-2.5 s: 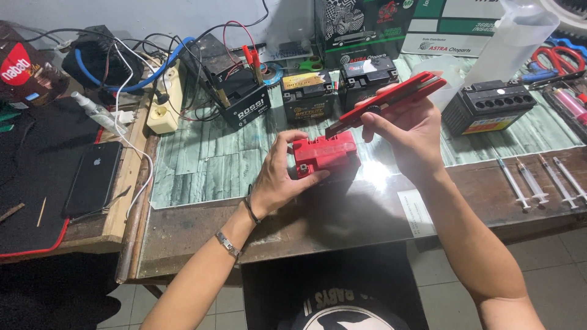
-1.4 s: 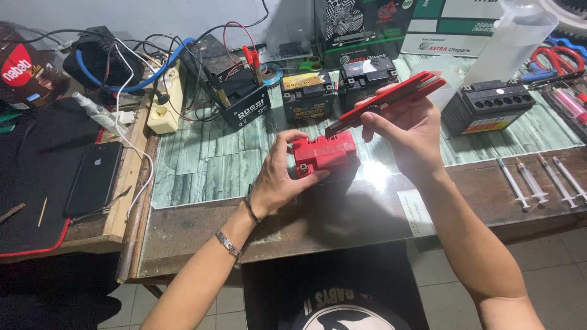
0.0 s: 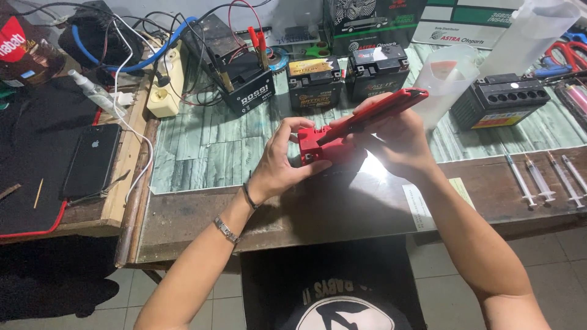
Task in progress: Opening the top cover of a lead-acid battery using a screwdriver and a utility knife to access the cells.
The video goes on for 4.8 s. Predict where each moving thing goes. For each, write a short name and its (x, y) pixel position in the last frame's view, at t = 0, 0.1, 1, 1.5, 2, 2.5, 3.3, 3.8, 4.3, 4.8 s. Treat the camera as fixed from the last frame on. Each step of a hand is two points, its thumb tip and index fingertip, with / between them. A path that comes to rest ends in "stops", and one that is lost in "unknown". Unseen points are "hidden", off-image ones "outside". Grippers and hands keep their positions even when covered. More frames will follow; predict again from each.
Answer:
red utility knife: (376, 114) (376, 114) (375, 134) (402, 116) (388, 212) (377, 214) (374, 213) (373, 212) (377, 211) (442, 163)
left hand: (329, 165)/(310, 124) (329, 165)/(311, 124) (332, 164)/(310, 118) (330, 166)/(303, 114) (334, 161)/(321, 127) (336, 161)/(328, 132) (314, 139)/(312, 115) (317, 141)/(314, 118) (320, 144)/(315, 121) (330, 161)/(322, 130)
right hand: (356, 132)/(361, 113) (357, 132)/(362, 113) (340, 150)/(350, 134) (363, 140)/(374, 118) (374, 214)/(372, 202) (368, 210)/(352, 205) (363, 215)/(350, 209) (360, 210)/(350, 208) (368, 214)/(353, 208) (409, 164)/(450, 150)

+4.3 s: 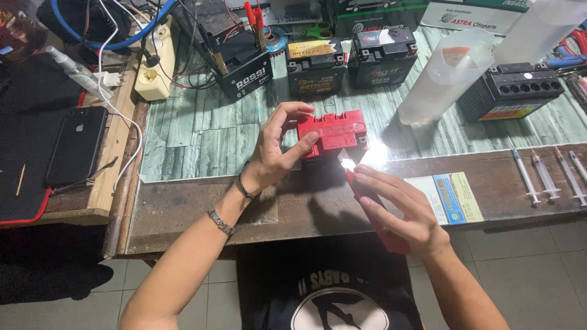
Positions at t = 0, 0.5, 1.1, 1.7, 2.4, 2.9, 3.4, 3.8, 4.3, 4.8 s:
red-topped lead-acid battery: (332, 137) (333, 136) (332, 138) (332, 137) (332, 137) (330, 138) (331, 138) (332, 138) (333, 144) (336, 151)
red utility knife: (376, 209) (447, 159) (423, 113) (423, 108) (419, 127) (392, 185) (429, 162) (437, 159) (443, 154) (450, 149)
left hand: (317, 135)/(313, 109) (328, 153)/(320, 120) (331, 158)/(324, 126) (331, 157)/(324, 125) (330, 157)/(323, 125) (328, 158)/(317, 112) (330, 160)/(315, 114) (332, 172)/(315, 115) (331, 171)/(317, 130) (331, 173)/(320, 132)
right hand: (366, 211)/(350, 205) (411, 159)/(456, 147) (392, 124)/(425, 108) (394, 120)/(430, 107) (387, 130)/(402, 114) (367, 175)/(361, 161) (398, 149)/(438, 159) (406, 149)/(445, 155) (409, 146)/(452, 150) (415, 141)/(459, 146)

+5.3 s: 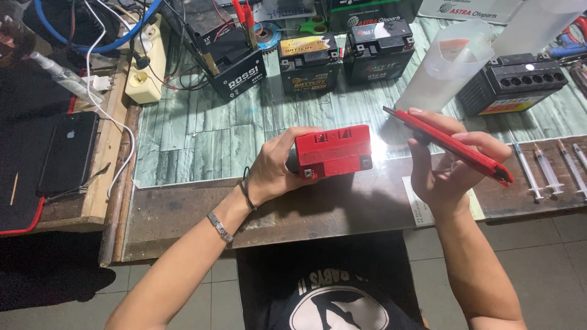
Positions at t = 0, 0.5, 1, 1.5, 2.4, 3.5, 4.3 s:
red-topped lead-acid battery: (332, 153) (333, 155) (334, 156) (329, 146) (325, 141) (325, 141) (338, 143)
red utility knife: (451, 147) (462, 142) (468, 137) (363, 70) (349, 70) (424, 76) outside
left hand: (327, 173)/(316, 133) (327, 173)/(316, 135) (327, 172)/(317, 135) (325, 173)/(311, 128) (323, 171)/(309, 128) (327, 174)/(310, 115) (329, 161)/(313, 131)
right hand: (415, 139)/(458, 143) (424, 137)/(464, 139) (429, 145)/(467, 130) (345, 97)/(349, 73) (330, 99)/(330, 68) (356, 122)/(377, 94) outside

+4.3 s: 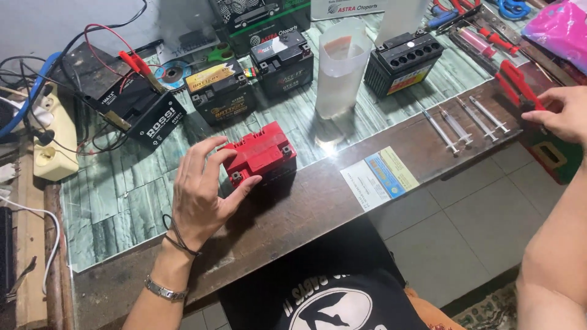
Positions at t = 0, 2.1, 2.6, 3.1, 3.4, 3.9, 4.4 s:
red-topped lead-acid battery: (260, 157) (248, 155) (250, 158) (251, 158) (249, 157) (245, 159) (244, 159)
red utility knife: (521, 88) (468, 92) stops
long flat steel ruler: hidden hidden (312, 149) (298, 138) (307, 122) (312, 109) (311, 108)
left hand: (258, 177)/(232, 153) (248, 177)/(219, 145) (248, 185)/(222, 143) (250, 179)/(224, 144) (247, 181)/(223, 147) (246, 182)/(227, 152) (245, 182)/(226, 152)
right hand: (520, 113)/(533, 107) (470, 41)/(471, 35) (289, 146)/(300, 152) (267, 146)/(257, 128) (265, 149)/(261, 146) (254, 144)/(267, 147) (258, 141)/(269, 146)

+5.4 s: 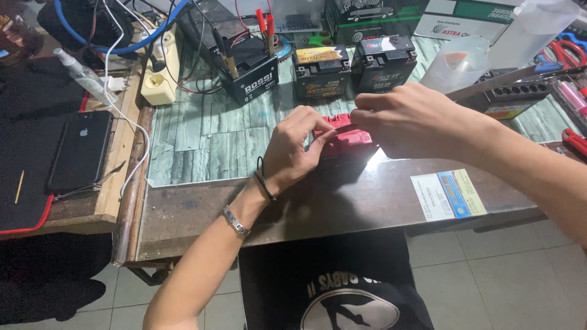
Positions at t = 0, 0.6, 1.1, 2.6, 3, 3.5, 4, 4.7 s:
long flat steel ruler: (445, 97) (428, 90) (431, 94) (431, 144) (430, 141) (443, 117) (431, 94) (441, 132)
left hand: (333, 131)/(329, 135) (334, 129)/(326, 136) (343, 149)/(333, 122) (337, 154)/(320, 102) (344, 156)/(321, 103) (344, 156)/(322, 104) stops
right hand: (370, 121)/(375, 127) (331, 132)/(345, 133) (338, 136)/(347, 132) (347, 148)/(351, 149) (355, 131)/(361, 141) (356, 128)/(354, 128) (342, 131)/(358, 127) (353, 138)/(342, 132)

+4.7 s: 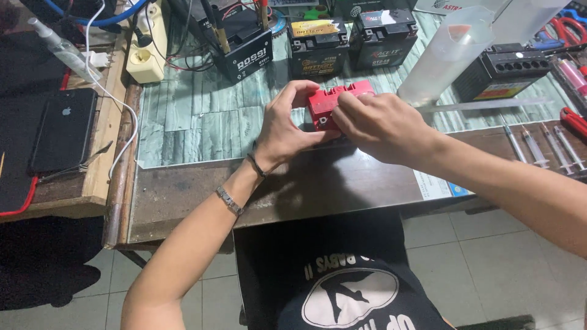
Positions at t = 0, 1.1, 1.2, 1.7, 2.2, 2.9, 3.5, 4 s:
long flat steel ruler: (440, 108) (474, 73) (475, 73) (471, 72) (463, 104) (458, 113) (453, 119) (463, 103)
left hand: (339, 134)/(317, 84) (331, 134)/(323, 91) (330, 133)/(323, 91) (330, 134)/(322, 88) (329, 134)/(319, 88) (329, 132)/(317, 86) (329, 131)/(315, 84) (334, 134)/(331, 95)
right hand: (349, 116)/(338, 110) (381, 98)/(381, 101) (383, 98)/(383, 100) (374, 97)/(378, 100) (383, 109)/(380, 112) (379, 114)/(380, 120) (378, 112)/(378, 120) (390, 93)/(390, 99)

